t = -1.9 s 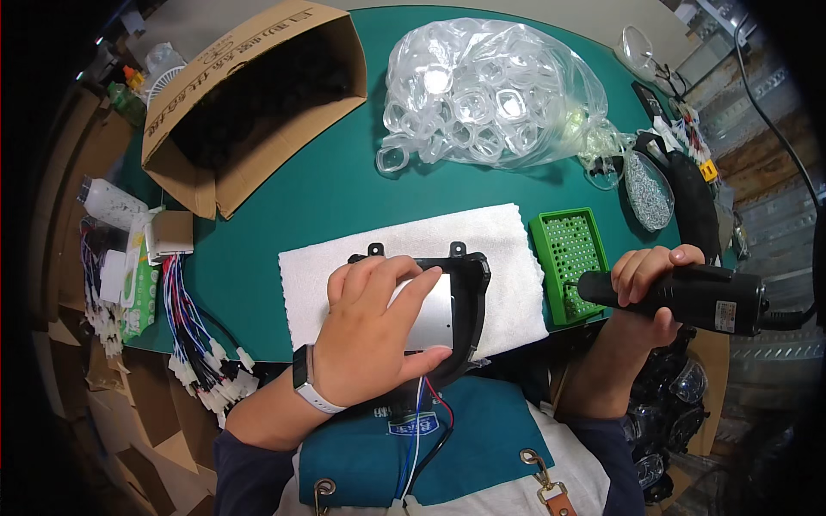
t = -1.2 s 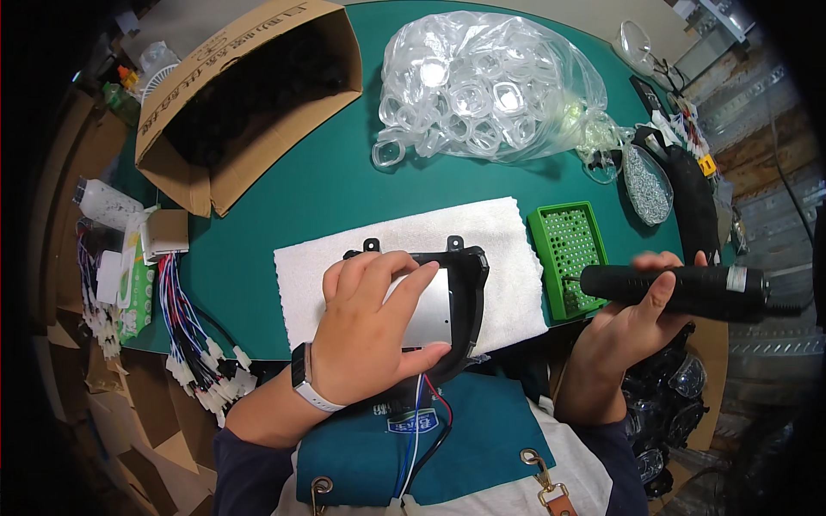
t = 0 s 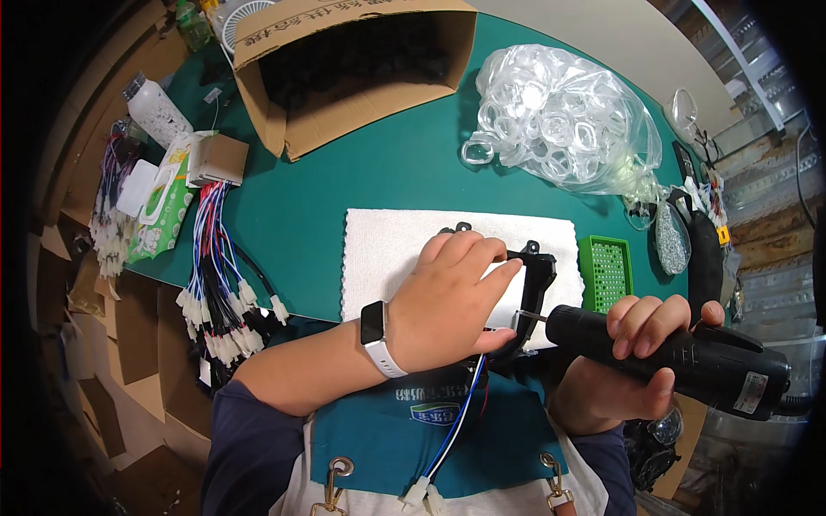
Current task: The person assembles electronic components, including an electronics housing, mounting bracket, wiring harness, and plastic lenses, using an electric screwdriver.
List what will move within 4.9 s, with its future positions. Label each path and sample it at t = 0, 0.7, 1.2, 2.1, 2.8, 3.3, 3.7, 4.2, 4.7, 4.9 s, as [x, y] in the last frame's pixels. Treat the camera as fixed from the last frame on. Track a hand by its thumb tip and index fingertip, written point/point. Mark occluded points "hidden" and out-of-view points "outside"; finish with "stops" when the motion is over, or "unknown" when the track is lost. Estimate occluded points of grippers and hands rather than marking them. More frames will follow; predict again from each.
black electric screwdriver: [671, 356] [663, 290] [700, 356] [670, 354] [699, 338] [692, 331] [694, 322] [697, 325] [711, 367] [670, 380]
black plastic housing: [497, 299] [502, 299] [488, 300] [483, 292] [477, 305] [482, 310] [481, 311] [488, 311] [500, 306] [506, 302]
silver circuit board with wires: [503, 299] [507, 299] [491, 293] [460, 278] [480, 298] [485, 308] [484, 310] [491, 310] [501, 307] [507, 304]
left hand: [500, 332]/[521, 265] [501, 328]/[521, 267] [496, 326]/[512, 259] [480, 335]/[465, 243] [460, 345]/[463, 240] [459, 348]/[478, 263] [461, 349]/[475, 266] [466, 349]/[483, 269] [482, 344]/[489, 268] [492, 342]/[497, 268]
right hand: [670, 391]/[713, 299] [623, 334]/[637, 225] [711, 402]/[744, 294] [713, 383]/[729, 314] [706, 343]/[724, 300] [695, 330]/[714, 288] [695, 305]/[715, 286] [703, 315]/[717, 293] [736, 397]/[760, 333] [703, 431]/[752, 331]

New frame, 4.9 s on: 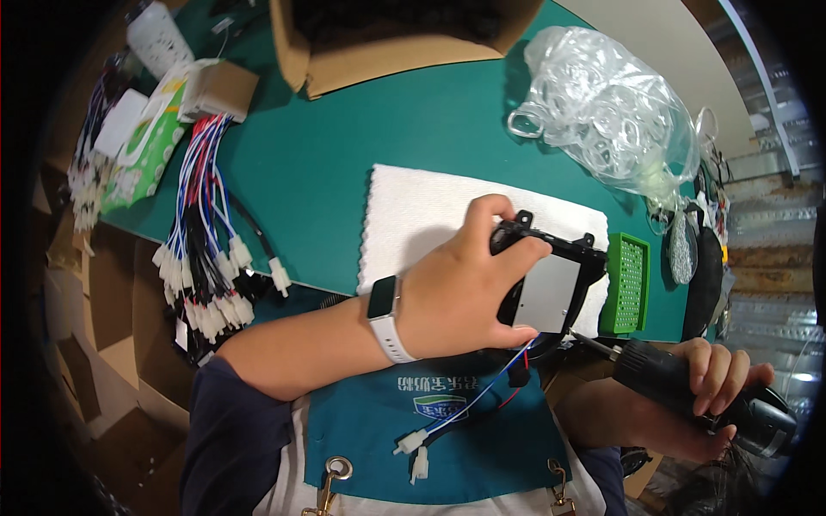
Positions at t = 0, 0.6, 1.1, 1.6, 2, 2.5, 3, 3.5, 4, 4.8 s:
black electric screwdriver: [697, 391] [674, 374] [683, 379] [693, 369] [681, 376] [684, 361] [668, 347] [668, 335] [666, 295] [687, 315]
silver circuit board with wires: [546, 293] [549, 292] [549, 291] [546, 281] [545, 290] [547, 280] [547, 284] [547, 282] [543, 279] [541, 272]
left hand: [521, 331]/[542, 253] [532, 328]/[543, 247] [537, 339]/[556, 247] [526, 330]/[549, 313] [524, 331]/[529, 324] [540, 336]/[543, 233] [536, 330]/[541, 250] [534, 324]/[539, 241] [523, 323]/[536, 238] [515, 317]/[537, 238]
right hand: [722, 440]/[769, 359] [716, 418]/[765, 308] [729, 421]/[774, 318] [738, 411]/[772, 320] [728, 420]/[766, 326] [722, 415]/[770, 298] [703, 419]/[758, 287] [704, 402]/[754, 276] [681, 363]/[721, 220] [631, 398]/[699, 256]

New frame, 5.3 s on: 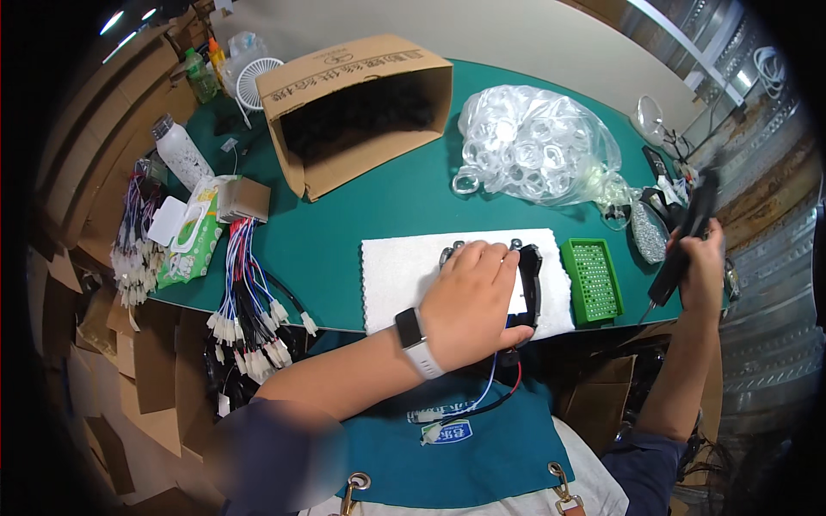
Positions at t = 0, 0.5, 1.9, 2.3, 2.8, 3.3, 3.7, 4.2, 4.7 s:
black electric screwdriver: [684, 241] [679, 267] [669, 285] stops
black plastic housing: [497, 292] [391, 259] hidden hidden hidden hidden hidden hidden hidden
left hand: [528, 326]/[521, 251] [368, 206]/[434, 196] [333, 461]/[325, 441] outside outside/[444, 515] [466, 504]/[460, 500] [398, 500]/[407, 490] [346, 466]/[374, 448] [464, 300]/[460, 293]
right hand: [683, 239]/[693, 213] [661, 275]/[682, 260] outside outside/[519, 514] outside [581, 509]/[580, 491] [654, 449]/[628, 447] [703, 448]/[695, 414] [710, 413]/[713, 420]

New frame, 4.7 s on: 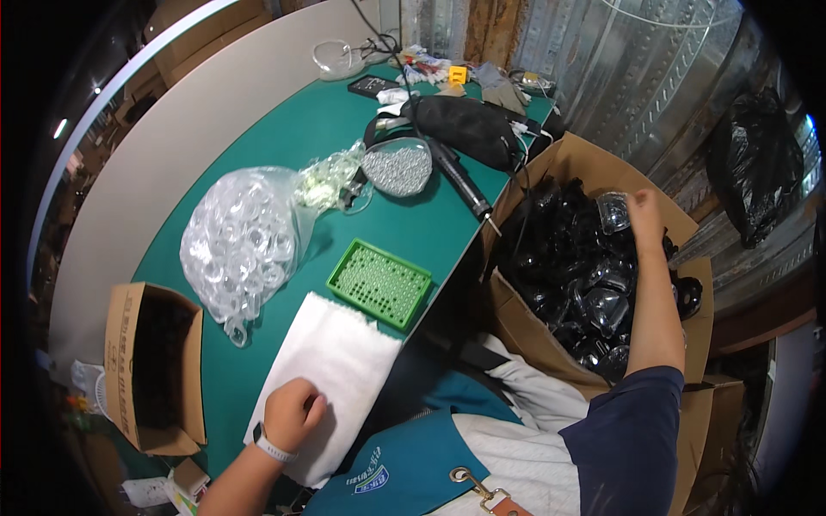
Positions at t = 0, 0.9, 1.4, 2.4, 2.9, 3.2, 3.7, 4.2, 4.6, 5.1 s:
black plastic housing: hidden hidden hidden [274, 415] [258, 360] [294, 376] [304, 364] stops
black plastic housing: hidden hidden hidden [322, 453] [282, 440] [295, 466] [285, 456] stops
clear plastic lens: [237, 335] [237, 335] [237, 335] [237, 335] [237, 335] [237, 335] [237, 335] [243, 375] [251, 410] [265, 456]
clear plastic lens: hidden hidden hidden hidden hidden hidden hidden hidden [269, 287] [306, 347]
left hand: [323, 404]/[315, 404] [322, 419]/[316, 418] [323, 407]/[317, 409] [278, 446]/[287, 414] [278, 464]/[267, 437] [277, 480]/[272, 447] [254, 411]/[238, 406] [254, 333]/[238, 331] [253, 332]/[242, 328] [277, 449]/[258, 452]
right hand: [628, 196]/[638, 194] [586, 289]/[581, 277] [586, 285]/[585, 271] [329, 402]/[291, 412] [321, 342]/[302, 337] [378, 422]/[345, 400] [350, 390]/[319, 381] [270, 290]/[263, 285] [266, 288]/[261, 283] [304, 346]/[283, 346]

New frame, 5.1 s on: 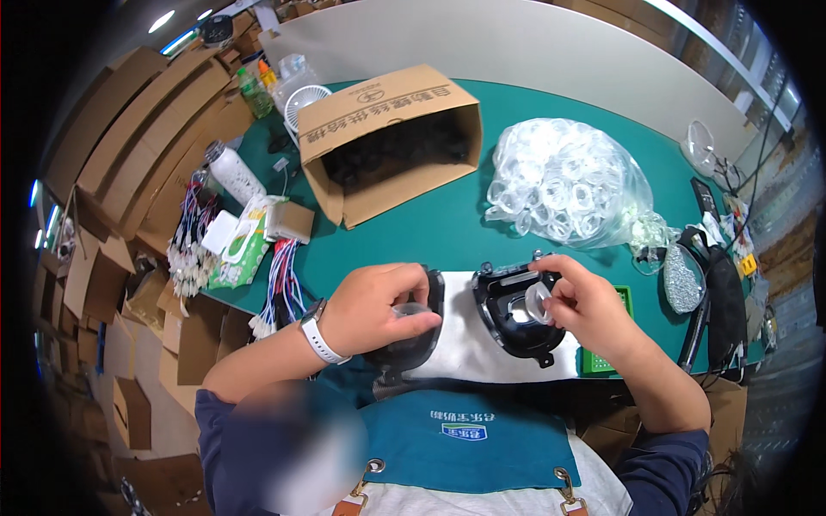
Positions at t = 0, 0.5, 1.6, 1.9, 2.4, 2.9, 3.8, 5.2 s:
clear plastic lens: [409, 311] hidden [399, 322] stops
clear plastic lens: [539, 302] [531, 300] [527, 306] [520, 309] stops
black plastic ring bracket: hidden hidden hidden hidden hidden [471, 170] [527, 309] [529, 312]
black plastic ring bracket: hidden hidden hidden hidden hidden [383, 186] [398, 325] [400, 323]
left hand: [433, 323]/[413, 303] [430, 325]/[406, 303] [410, 396]/[407, 331] [403, 379]/[403, 306] [363, 189]/[359, 187] [369, 201]/[371, 190] [405, 343]/[393, 314] [398, 338]/[397, 306]
right hand: [549, 304]/[540, 285] [543, 293]/[552, 296] [539, 361]/[530, 315] [541, 339]/[532, 293] [464, 157]/[464, 156] [485, 179]/[488, 174] [548, 330]/[544, 319] [552, 330]/[544, 296]

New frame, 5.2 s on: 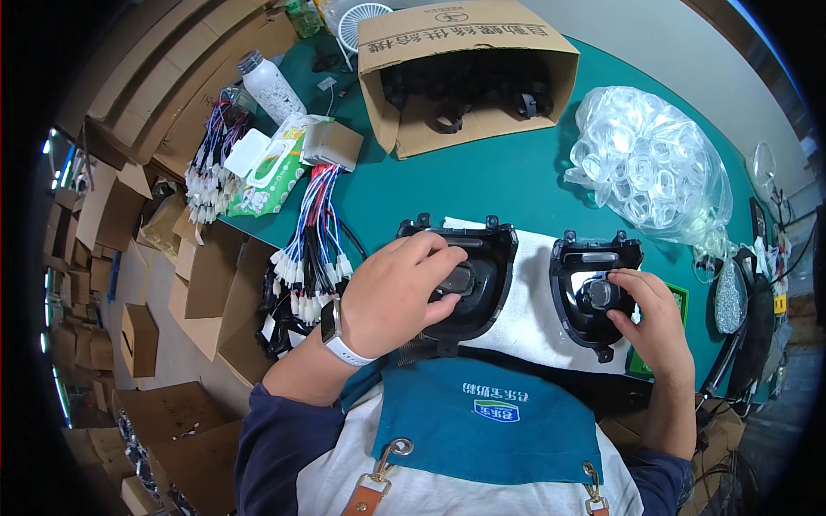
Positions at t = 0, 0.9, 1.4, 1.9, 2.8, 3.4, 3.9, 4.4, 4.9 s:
black plastic housing: [595, 290] [595, 290] [591, 292] [546, 302] [542, 299] [540, 298] [543, 294] [545, 288] [546, 301]
black plastic housing: [461, 280] [461, 280] [455, 277] [417, 227] stops
clear plastic lens: [456, 279] [456, 279] [456, 278] [417, 228] stops
clear plastic lens: [598, 293] [598, 293] [592, 292] [545, 306] [541, 303] [538, 300] [543, 296] hidden hidden
black plastic ring bracket: [598, 294] [601, 292] [591, 294] [546, 305] [539, 303] [536, 299] [540, 294] hidden hidden
black plastic ring bracket: [456, 279] [459, 281] [456, 280] [417, 228] stops
silver circuit board with wires: hidden hidden [335, 142] [335, 142] [347, 152] [180, 128] [157, 115] [543, 355] [547, 297]
left hand: [452, 297]/[459, 259] [463, 361]/[463, 279] [456, 342]/[463, 331] [429, 292]/[430, 276] [343, 176]/[357, 137] [231, 133]/[166, 89] [82, 176]/[193, 48] [536, 392]/[571, 312] [543, 323]/[552, 260]
right hand: [612, 318]/[616, 280] [613, 349]/[642, 284] [626, 315]/[647, 262] [583, 327]/[610, 267] [579, 316]/[599, 264] [573, 312]/[601, 262] [573, 310]/[602, 263] [569, 312]/[604, 266] [733, 330]/[752, 323]

